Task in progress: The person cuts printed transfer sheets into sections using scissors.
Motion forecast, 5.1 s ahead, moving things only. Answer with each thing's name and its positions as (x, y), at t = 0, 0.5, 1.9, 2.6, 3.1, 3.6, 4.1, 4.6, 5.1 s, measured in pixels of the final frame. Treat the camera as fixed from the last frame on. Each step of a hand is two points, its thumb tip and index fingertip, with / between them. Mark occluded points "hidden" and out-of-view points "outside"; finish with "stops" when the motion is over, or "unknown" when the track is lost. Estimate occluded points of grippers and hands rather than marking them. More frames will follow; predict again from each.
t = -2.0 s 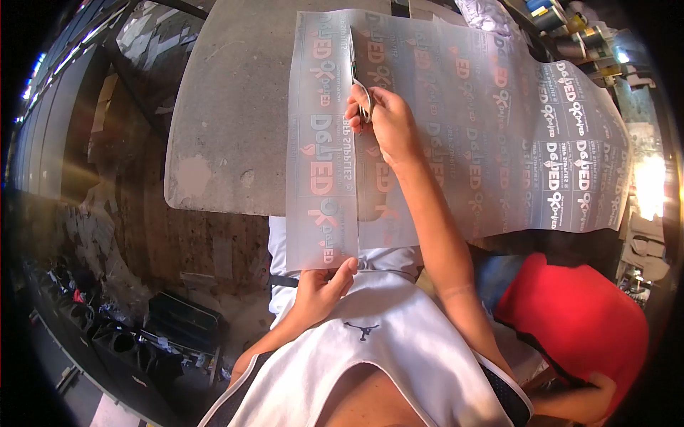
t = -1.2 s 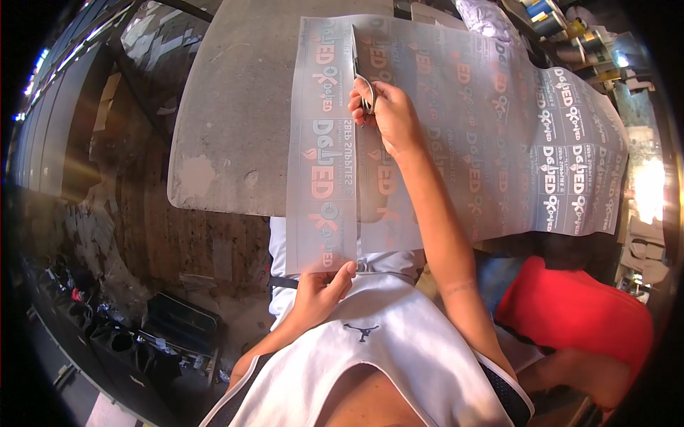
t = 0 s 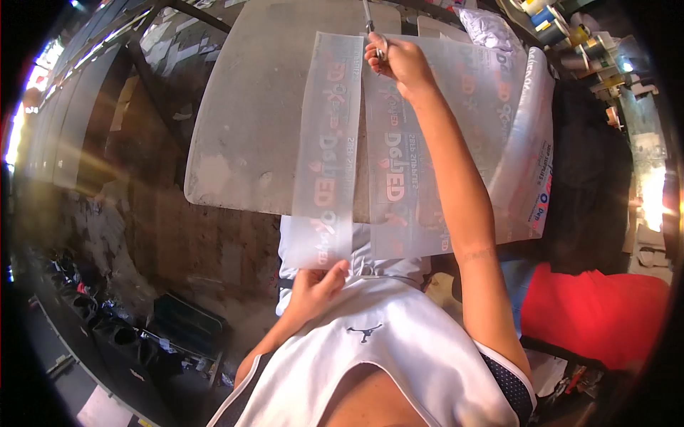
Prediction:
metal scissors: (371, 29) (431, 100) (472, 200) (440, 270) (419, 273) (458, 254) (452, 272) (424, 277) (413, 272)
large printed transfer sheet: (465, 139) (465, 139) (499, 158) (486, 162) (488, 171) (500, 176) (500, 180) (484, 192) (474, 191)
narrow printed transfer strip: (326, 149) (317, 120) (360, 76) (360, 76) (360, 76) hidden hidden hidden hidden
left hand: (345, 263)/(343, 280) (326, 213)/(328, 233) (374, 127)/(372, 130) (371, 144)/(363, 125) (380, 146)/(365, 131) (376, 165)/(369, 159) (381, 181)/(370, 151) (388, 218)/(385, 230) (407, 221)/(400, 235)
right hand: (372, 36)/(369, 53) (439, 119)/(427, 131) (481, 239)/(468, 241) (450, 313)/(435, 309) (434, 316)/(408, 311) (477, 292)/(447, 287) (477, 314)/(450, 304) (442, 320)/(414, 318) (424, 313)/(404, 313)

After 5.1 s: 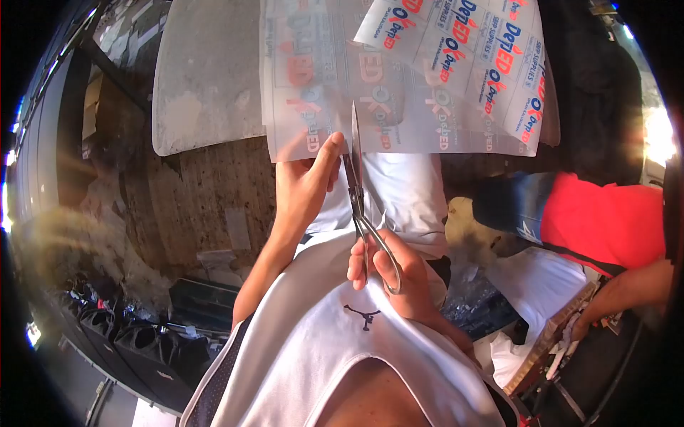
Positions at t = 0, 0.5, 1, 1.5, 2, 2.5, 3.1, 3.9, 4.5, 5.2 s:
metal scissors: (357, 199) (361, 199) (357, 201) (356, 200) (356, 200) (361, 201) (363, 199) (352, 201) (348, 179) (355, 163)
left hand: (338, 135)/(337, 154) (342, 137)/(342, 151) (341, 137)/(341, 151) (340, 139)/(338, 153) (343, 140)/(342, 154) (347, 143)/(345, 155) (353, 143)/(349, 146) (339, 148)/(339, 161) stops
right hand: (375, 252)/(357, 254) (378, 251)/(359, 251) (374, 256)/(356, 255) (370, 250)/(356, 251) (370, 249)/(357, 252) (377, 249)/(363, 253) (385, 249)/(367, 252) (367, 248)/(356, 254) (364, 224)/(352, 235) (374, 210)/(359, 220)

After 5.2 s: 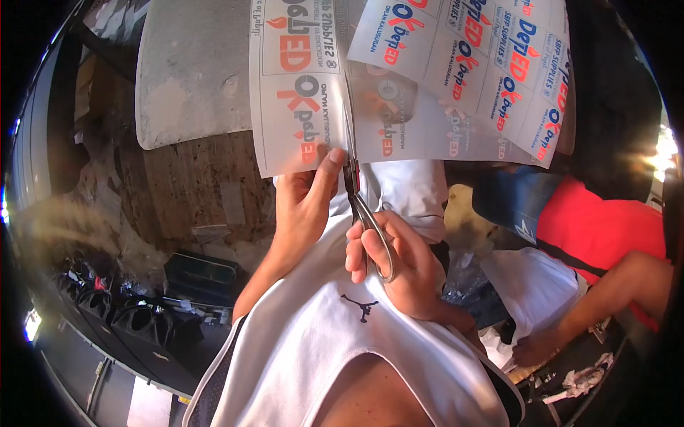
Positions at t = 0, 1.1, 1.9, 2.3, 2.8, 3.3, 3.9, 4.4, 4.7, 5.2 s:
metal scissors: (352, 176) (351, 156) (349, 150) (352, 175) (357, 184) (361, 195) stops
left hand: (335, 152)/(334, 173) (332, 149)/(333, 181) (205, 122)/(273, 112) (272, 100)/(275, 120) (273, 110)/(280, 130) (280, 127)/(286, 143) (281, 124)/(285, 140) stops
right hand: (368, 231)/(352, 236) (372, 205)/(353, 213) (361, 197)/(342, 203) (357, 201)/(339, 205) (371, 201)/(334, 207) (366, 199)/(330, 205) (360, 202)/(335, 202) (354, 203)/(336, 201) stops

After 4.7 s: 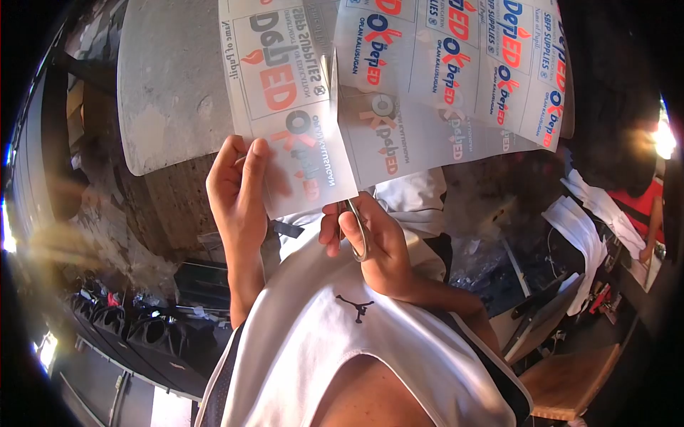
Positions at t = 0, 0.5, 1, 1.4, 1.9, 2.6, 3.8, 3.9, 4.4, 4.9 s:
metal scissors: (352, 205) (350, 204) (351, 194) (345, 172) (341, 154) (342, 153) (337, 142) (337, 142) (336, 138) (335, 132)
large printed transfer sheet: (398, 83) (396, 84) (393, 81) (393, 79) (392, 78) (387, 78) (383, 74) stops
left hand: (258, 141)/(264, 157) (258, 140)/(266, 155) (257, 136)/(263, 154) (259, 137)/(263, 153) (258, 137)/(263, 153) (257, 137)/(261, 152) (274, 146)/(271, 135) stops
right hand: (345, 217)/(328, 214) (345, 215)/(325, 213) (346, 213)/(332, 210) (349, 212)/(335, 211) (350, 211)/(339, 212) (350, 210)/(344, 211) (349, 202)/(341, 204) (347, 202)/(340, 205) (348, 199)/(342, 201) (345, 194)/(342, 199)

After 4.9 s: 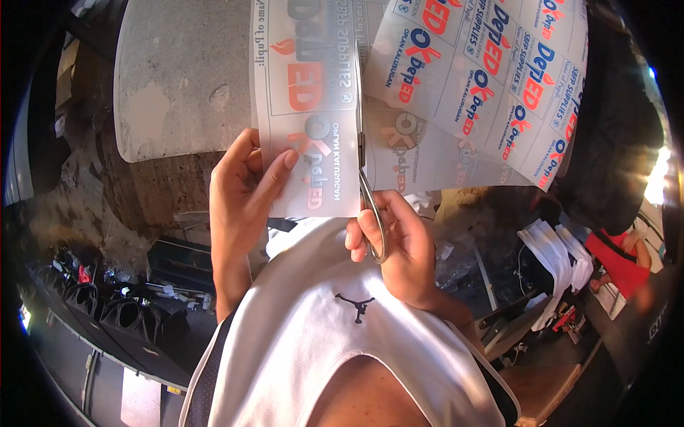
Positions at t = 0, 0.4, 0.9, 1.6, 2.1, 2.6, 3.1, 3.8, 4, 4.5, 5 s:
metal scissors: (361, 149) (362, 141) (363, 139) (362, 129) (361, 123) (360, 113) (361, 101) (361, 81) (360, 74) (362, 47) (366, 17)
large printed transfer sheet: (419, 96) (419, 96) (420, 96) (421, 95) (421, 94) (420, 92) (423, 91) (426, 87) (429, 82) (438, 65) (448, 52)
left hand: (292, 156)/(288, 139) (290, 157)/(286, 139) (295, 155)/(290, 144) (295, 156)/(291, 145) (293, 156)/(289, 145) (293, 157)/(290, 148) (293, 158)/(288, 149) (292, 158)/(289, 143) (290, 160)/(285, 147) (289, 164)/(284, 156) (294, 171)/(288, 161)
right hand: (365, 215)/(358, 217) (367, 205)/(360, 208) (369, 204)/(360, 206) (366, 193)/(360, 194) (366, 188)/(358, 190) (367, 177)/(358, 182) (366, 165)/(360, 173) (365, 139)/(359, 155) (365, 131)/(362, 150) (367, 95)/(366, 120) (377, 61)/(363, 88)

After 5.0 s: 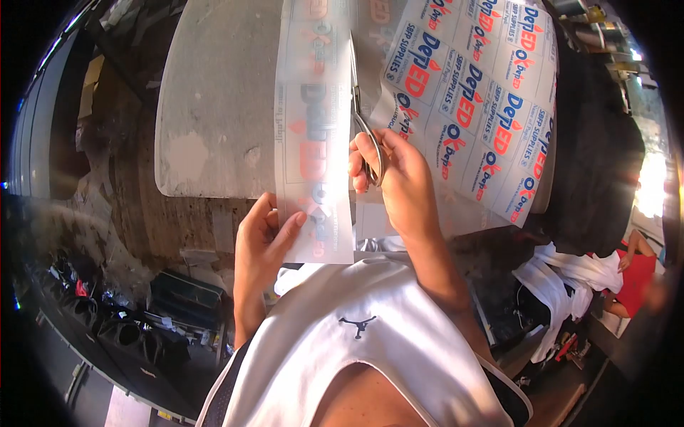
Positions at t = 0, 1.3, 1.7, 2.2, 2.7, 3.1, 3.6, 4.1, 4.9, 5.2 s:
metal scissors: (356, 100) (355, 72) (355, 66) (358, 62) (358, 57) (358, 51) (358, 45) (359, 36) (359, 28) (358, 24)
large printed transfer sheet: (419, 120) (420, 106) (421, 106) (423, 102) (427, 98) (431, 98) (436, 99) (439, 97) stops
left hand: (303, 214)/(299, 206) (312, 212)/(300, 218) (312, 210)/(297, 217) stops
right hand: (363, 135)/(354, 153) (356, 104)/(344, 123) (358, 96)/(349, 119) (362, 90)/(352, 110) (363, 83)/(358, 106) (363, 76)/(358, 99) (364, 68)/(358, 89) (363, 57)/(352, 78) (365, 44)/(357, 69) (364, 39)/(356, 64)

